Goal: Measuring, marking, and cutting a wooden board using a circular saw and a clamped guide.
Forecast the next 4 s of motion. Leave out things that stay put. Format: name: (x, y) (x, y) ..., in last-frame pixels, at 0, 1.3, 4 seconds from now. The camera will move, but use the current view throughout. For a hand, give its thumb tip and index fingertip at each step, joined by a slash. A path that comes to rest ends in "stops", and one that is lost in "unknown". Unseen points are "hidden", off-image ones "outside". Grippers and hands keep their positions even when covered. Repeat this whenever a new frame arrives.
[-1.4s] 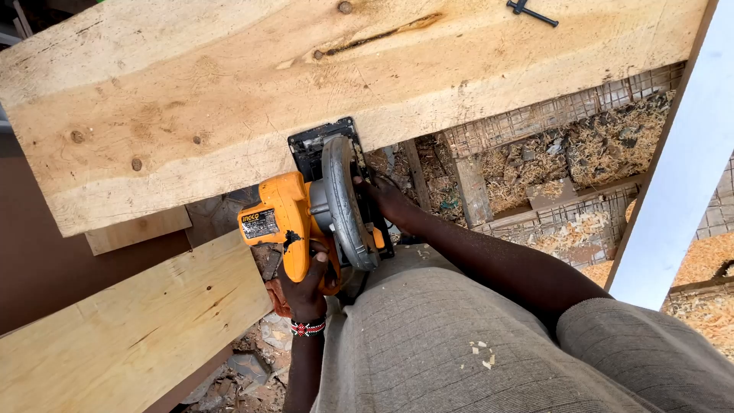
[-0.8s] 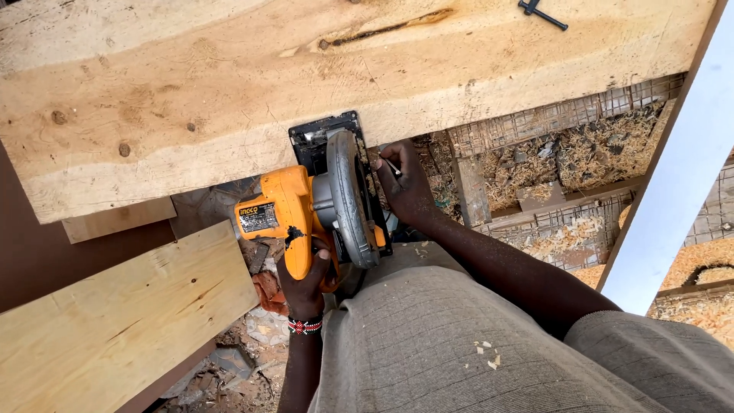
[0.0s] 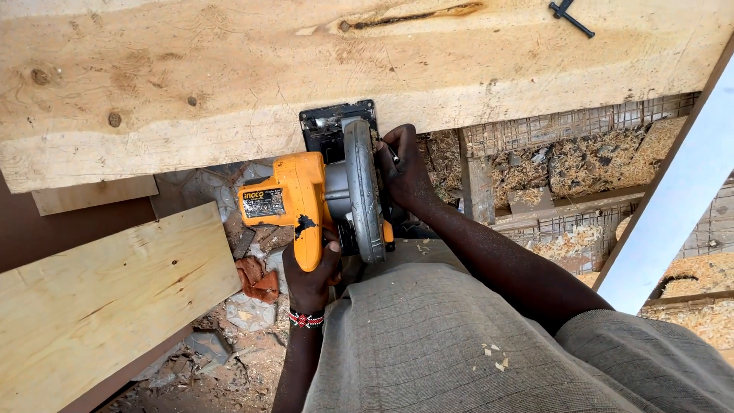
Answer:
right hand: (385, 142)/(390, 139) (386, 176)/(381, 184) outside

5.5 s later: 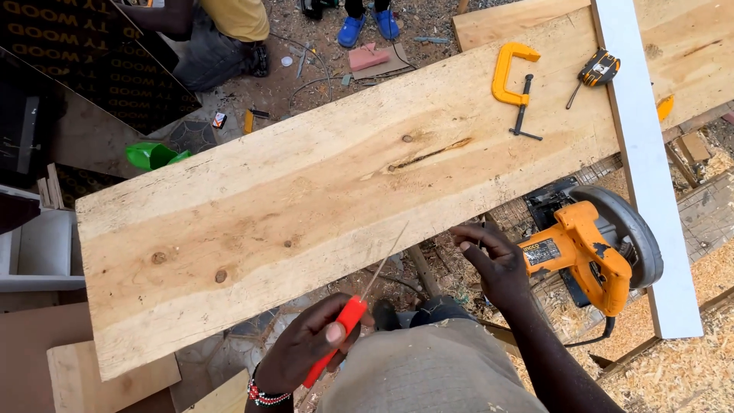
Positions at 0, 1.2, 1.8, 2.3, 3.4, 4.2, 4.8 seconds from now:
try square with red handle: (358, 305) (382, 234) (383, 220) (416, 203) stops
short pencil: hidden hidden hidden hidden (478, 233) (466, 236) (449, 177)
left hand: (344, 322)/(372, 321) (384, 290)/(388, 238) (390, 278)/(389, 222) (424, 260)/(423, 207) stops
right hand: (462, 243)/(450, 233) (398, 277)/(394, 281) (401, 262)/(394, 265) (436, 246)/(428, 247) (476, 239)/(478, 227) (466, 231)/(460, 224) (450, 177)/(445, 172)

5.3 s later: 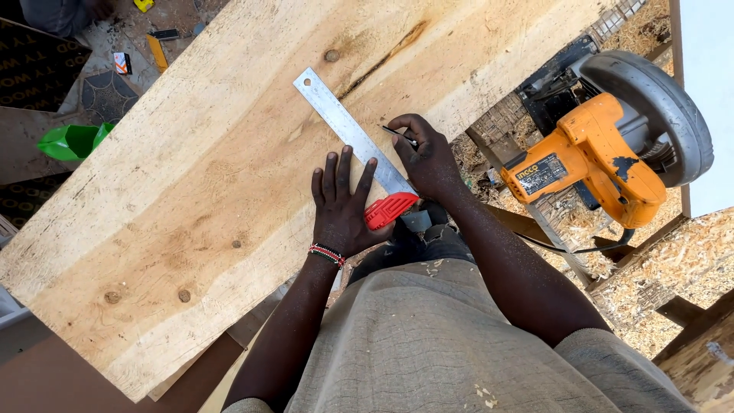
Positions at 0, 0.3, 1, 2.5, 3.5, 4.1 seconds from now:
short pencil: (398, 135) (351, 91) hidden hidden (348, 109) hidden
right hand: (397, 130)/(388, 121) (349, 88)/(339, 82) (336, 93)/(335, 89) (391, 166)/(386, 156) (349, 116)/(339, 103) (454, 230)/(438, 224)

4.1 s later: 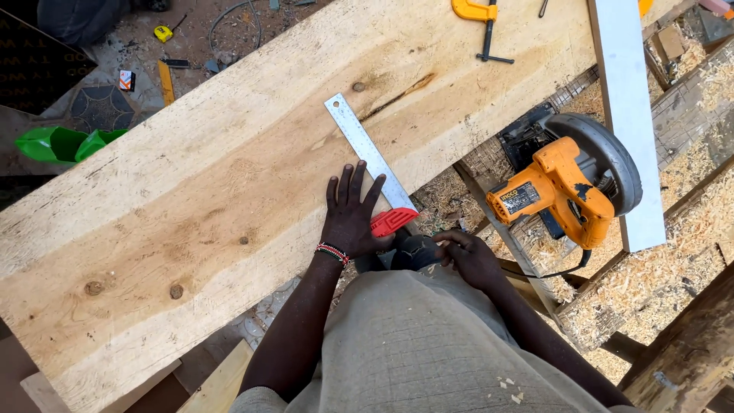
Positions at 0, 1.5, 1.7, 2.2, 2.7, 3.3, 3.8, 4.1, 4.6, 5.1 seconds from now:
try square with red handle: (376, 164) (676, 127) (681, 126) stops
long white straightedge board: (625, 86) (625, 86) (625, 86) outside outside outside (284, 9) outside (280, 5) (301, 10)
short pencil: hidden hidden hidden (675, 103) hidden hidden hidden (465, 188) (452, 158) (451, 155)
left hand: (392, 237)/(383, 175) (414, 217)/(405, 161) (418, 219)/(404, 160) (412, 215)/(398, 166) (417, 211)/(403, 166) (406, 196)/(395, 163) (352, 147)/(330, 88) (362, 155)/(343, 92) (370, 144)/(350, 87) (372, 140)/(352, 82)
right hand: (447, 242)/(432, 238) (646, 157)/(655, 161) (656, 167)/(660, 168) (604, 126)/(658, 107) (686, 120)/(723, 107) (626, 275)/(678, 233) (433, 254)/(473, 220) (412, 226)/(451, 192) (400, 204)/(435, 162) (404, 197)/(434, 158)

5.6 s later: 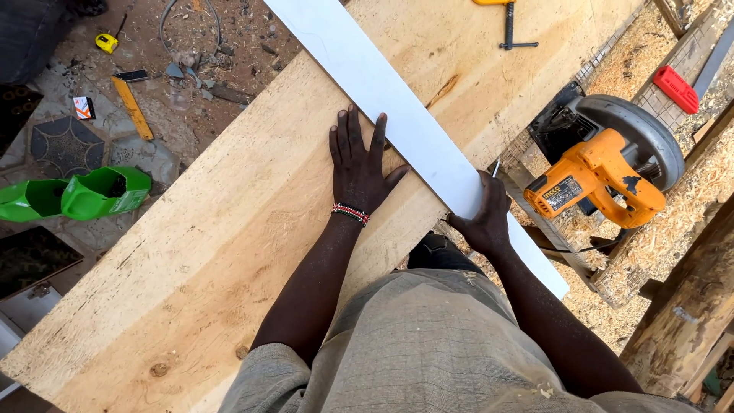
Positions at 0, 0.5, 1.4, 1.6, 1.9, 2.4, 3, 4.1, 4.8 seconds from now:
long white straightedge board: (376, 92) (364, 78) (350, 46) (347, 40) (349, 40) (377, 88) (382, 100) (371, 120) (374, 96)
left hand: (411, 165)/(383, 112) (408, 166)/(378, 109) (398, 152)/(365, 104) (397, 153)/(365, 104) (399, 156)/(366, 105) (403, 162)/(371, 106) (409, 162)/(380, 108) (420, 161)/(396, 110) (409, 162)/(382, 110)

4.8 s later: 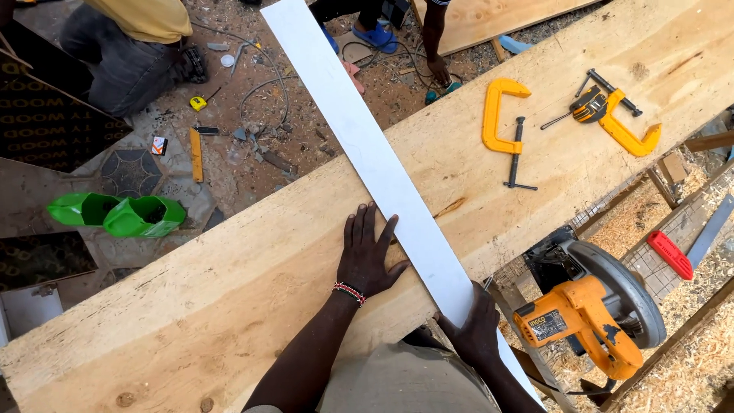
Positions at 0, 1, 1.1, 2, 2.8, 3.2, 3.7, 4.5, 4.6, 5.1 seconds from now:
long white straightedge board: (396, 197) (384, 183) (386, 185) (392, 192) stops

